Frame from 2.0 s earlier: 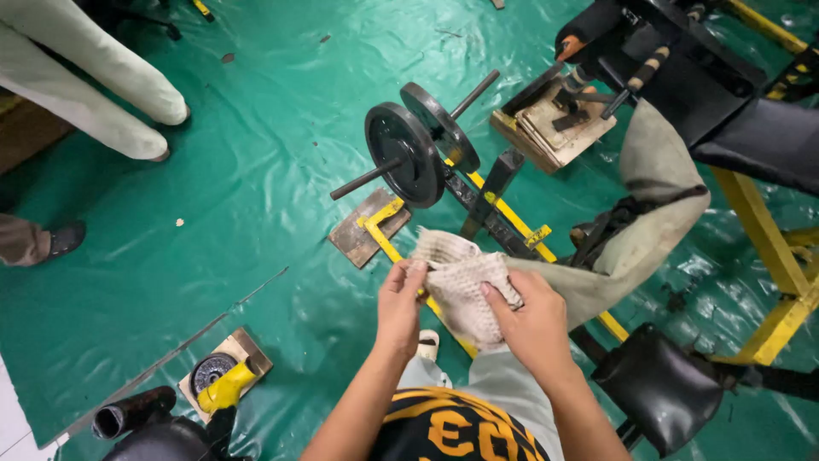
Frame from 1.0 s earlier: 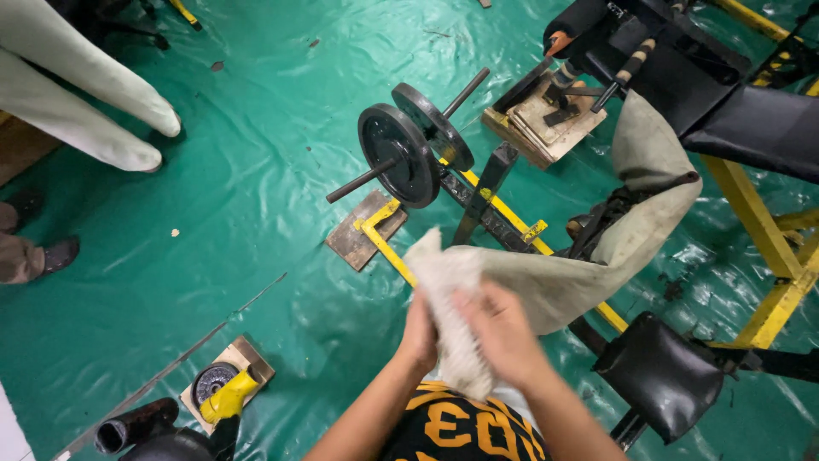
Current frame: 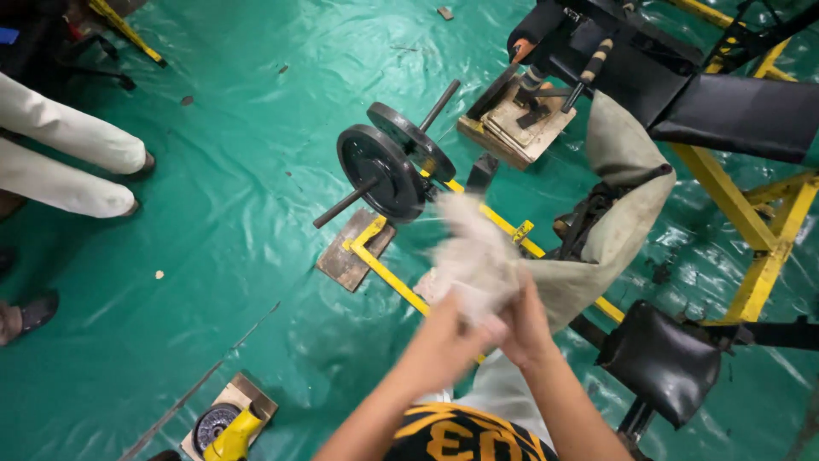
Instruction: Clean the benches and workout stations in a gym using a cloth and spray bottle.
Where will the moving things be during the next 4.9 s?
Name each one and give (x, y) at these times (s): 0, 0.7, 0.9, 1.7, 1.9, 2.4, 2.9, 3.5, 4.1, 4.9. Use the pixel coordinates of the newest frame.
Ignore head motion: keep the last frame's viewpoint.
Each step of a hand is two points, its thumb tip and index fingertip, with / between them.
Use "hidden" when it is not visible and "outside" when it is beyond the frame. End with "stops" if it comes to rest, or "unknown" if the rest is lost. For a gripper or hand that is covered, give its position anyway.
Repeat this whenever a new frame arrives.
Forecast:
cream knitted cleaning cloth: (473, 260) (454, 177) (455, 161) (503, 191) (513, 223) (553, 336) (489, 294) (331, 105) (366, 128) (366, 125)
left hand: (497, 327)/(493, 284) (427, 265)/(425, 245) (408, 269)/(412, 257) (402, 274)/(410, 266) (410, 257)/(416, 249) (496, 306)/(526, 290) (401, 248)/(417, 227) (343, 121)/(339, 100) (366, 131)/(366, 122) (369, 127)/(366, 118)
right hand: (525, 271)/(491, 259) (460, 158)/(465, 146) (475, 147)/(480, 155) (506, 164)/(506, 156) (528, 191)/(527, 180) (564, 334)/(560, 302) (533, 267)/(532, 239) (380, 165)/(407, 151) (395, 183)/(400, 164) (400, 190)/(407, 173)

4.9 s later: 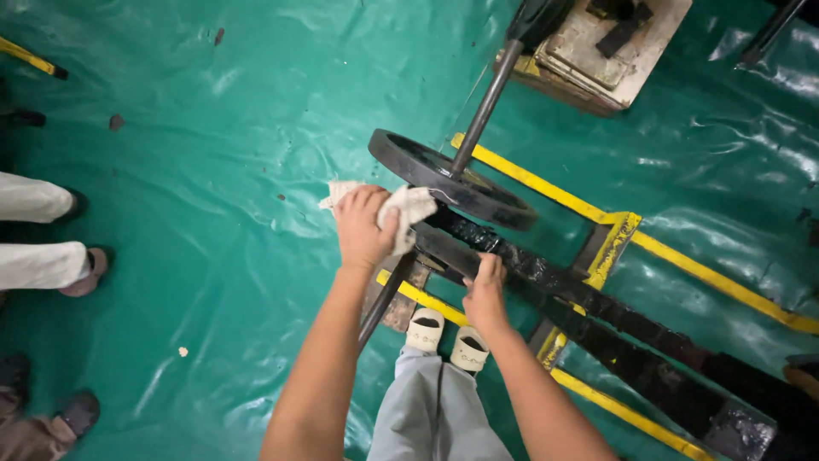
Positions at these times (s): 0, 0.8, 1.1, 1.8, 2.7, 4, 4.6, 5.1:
cream knitted cleaning cloth: (394, 211) (449, 317) (672, 396) (648, 353) (666, 348) (719, 376) (662, 353) (670, 336)
left hand: (400, 215)/(390, 196) (413, 368)/(422, 333) outside/(529, 410) outside/(525, 459) (755, 455)/(712, 371) outside/(759, 404) (676, 386)/(696, 363) (690, 386)/(692, 351)
right hand: (470, 282)/(476, 257) (492, 334)/(517, 305) (677, 405)/(696, 377) (700, 341)/(716, 334) (649, 307)/(653, 297) (735, 342)/(691, 306) (710, 351)/(673, 321) (696, 372)/(678, 329)

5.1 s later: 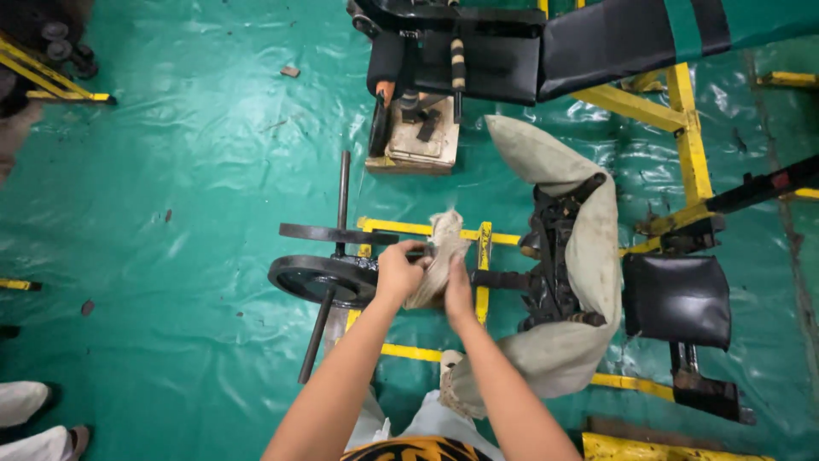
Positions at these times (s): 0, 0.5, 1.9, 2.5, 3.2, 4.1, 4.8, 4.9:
cream knitted cleaning cloth: (440, 254) (426, 249) (235, 341) (89, 306) (92, 96) outside outside outside
left hand: (428, 260)/(423, 245) (422, 261)/(415, 252) (173, 341)/(201, 325) outside/(33, 295) outside/(5, 76) outside outside outside
right hand: (452, 263)/(449, 251) (428, 254)/(433, 238) (261, 323)/(248, 316) (61, 341)/(88, 307) (164, 93)/(163, 94) outside outside outside

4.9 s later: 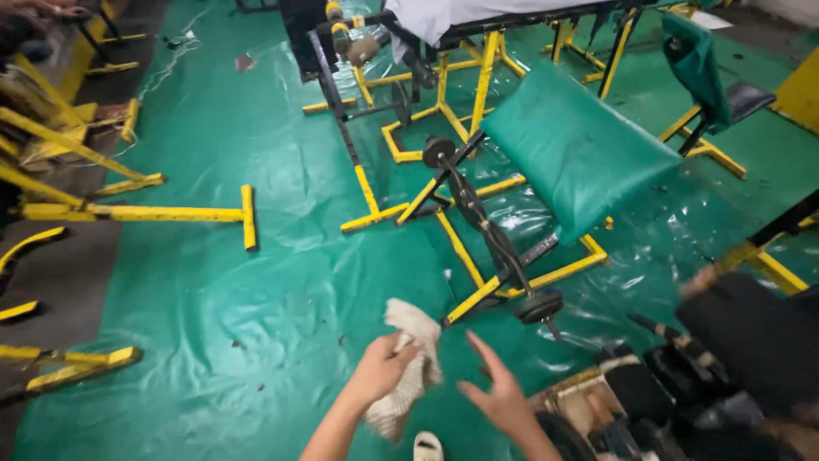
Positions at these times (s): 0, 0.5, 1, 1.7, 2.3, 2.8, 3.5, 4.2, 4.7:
cream knitted cleaning cloth: (407, 366) (429, 257) (414, 146) (419, 97) (454, 22) outside outside outside outside
left hand: (419, 346)/(418, 348) (398, 231)/(399, 222) (362, 137)/(371, 147) (423, 64)/(430, 65) (440, 7)/(444, 13) outside outside outside outside
right hand: (461, 388)/(472, 335) (464, 229)/(450, 214) (464, 123)/(462, 125) (430, 91)/(432, 93) (462, 12)/(456, 3) outside outside outside outside

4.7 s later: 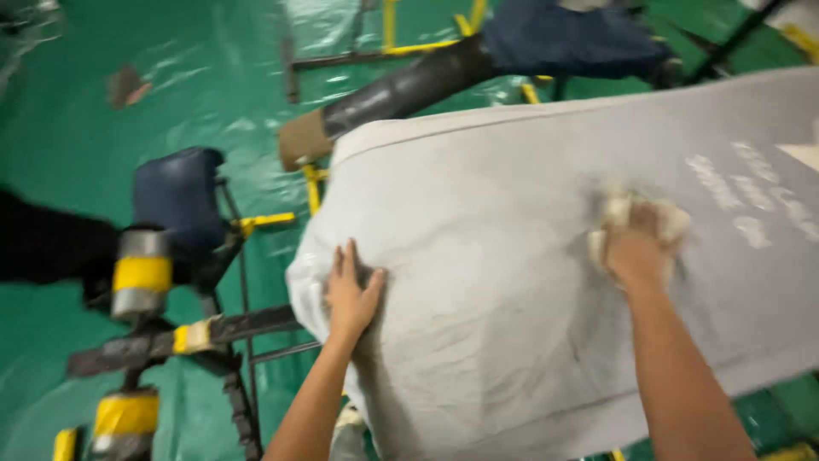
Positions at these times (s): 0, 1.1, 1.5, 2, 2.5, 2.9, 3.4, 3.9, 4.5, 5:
cream knitted cleaning cloth: (636, 230) (375, 135) (467, 107) (437, 145) (417, 345) (570, 374) (688, 345) (625, 343) (598, 365) (696, 307)
left hand: (381, 273)/(347, 242) (390, 225)/(351, 192) (391, 226)/(359, 192) (387, 230)/(364, 195) (387, 229)/(372, 197) (470, 330)/(471, 283) (475, 353)/(486, 313) (501, 349)/(495, 305) (511, 349)/(509, 306) (513, 352)/(513, 309)
right hand: (597, 222)/(617, 202) (361, 149)/(362, 139) (464, 119)/(465, 91) (450, 174)/(439, 150) (435, 358)/(416, 328) (567, 401)/(572, 372) (652, 328)/(696, 317) (595, 372)/(583, 334) (559, 421)/(539, 368) (643, 335)/(639, 317)

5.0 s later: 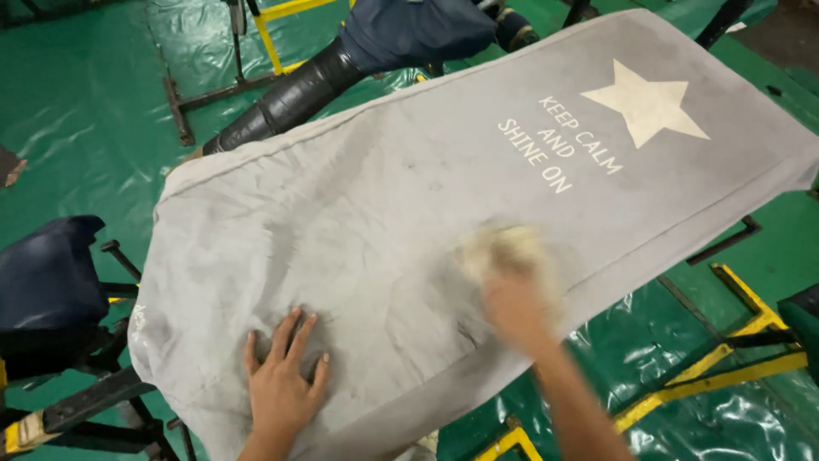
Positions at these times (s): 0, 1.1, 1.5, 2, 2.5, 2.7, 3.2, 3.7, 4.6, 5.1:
cream knitted cleaning cloth: (509, 266) (499, 200) (656, 150) (554, 228) (568, 188) (601, 181) (667, 160) (721, 139) (679, 196) (641, 249)
left hand: (323, 360)/(311, 318) (456, 256)/(433, 214) (490, 255)/(472, 203) (473, 252)/(470, 205) (528, 207)/(500, 193) (567, 209)/(550, 174) (629, 207)/(611, 151) (643, 220)/(621, 154) (634, 218)/(623, 155) (633, 213)/(616, 154)
right hand: (492, 301)/(489, 284) (503, 231)/(489, 199) (623, 156)/(640, 146) (543, 264)/(535, 218) (557, 207)/(548, 180) (598, 211)/(594, 176) (641, 176)/(647, 145) (692, 153)/(698, 136) (654, 222)/(677, 193) (629, 278)/(644, 240)

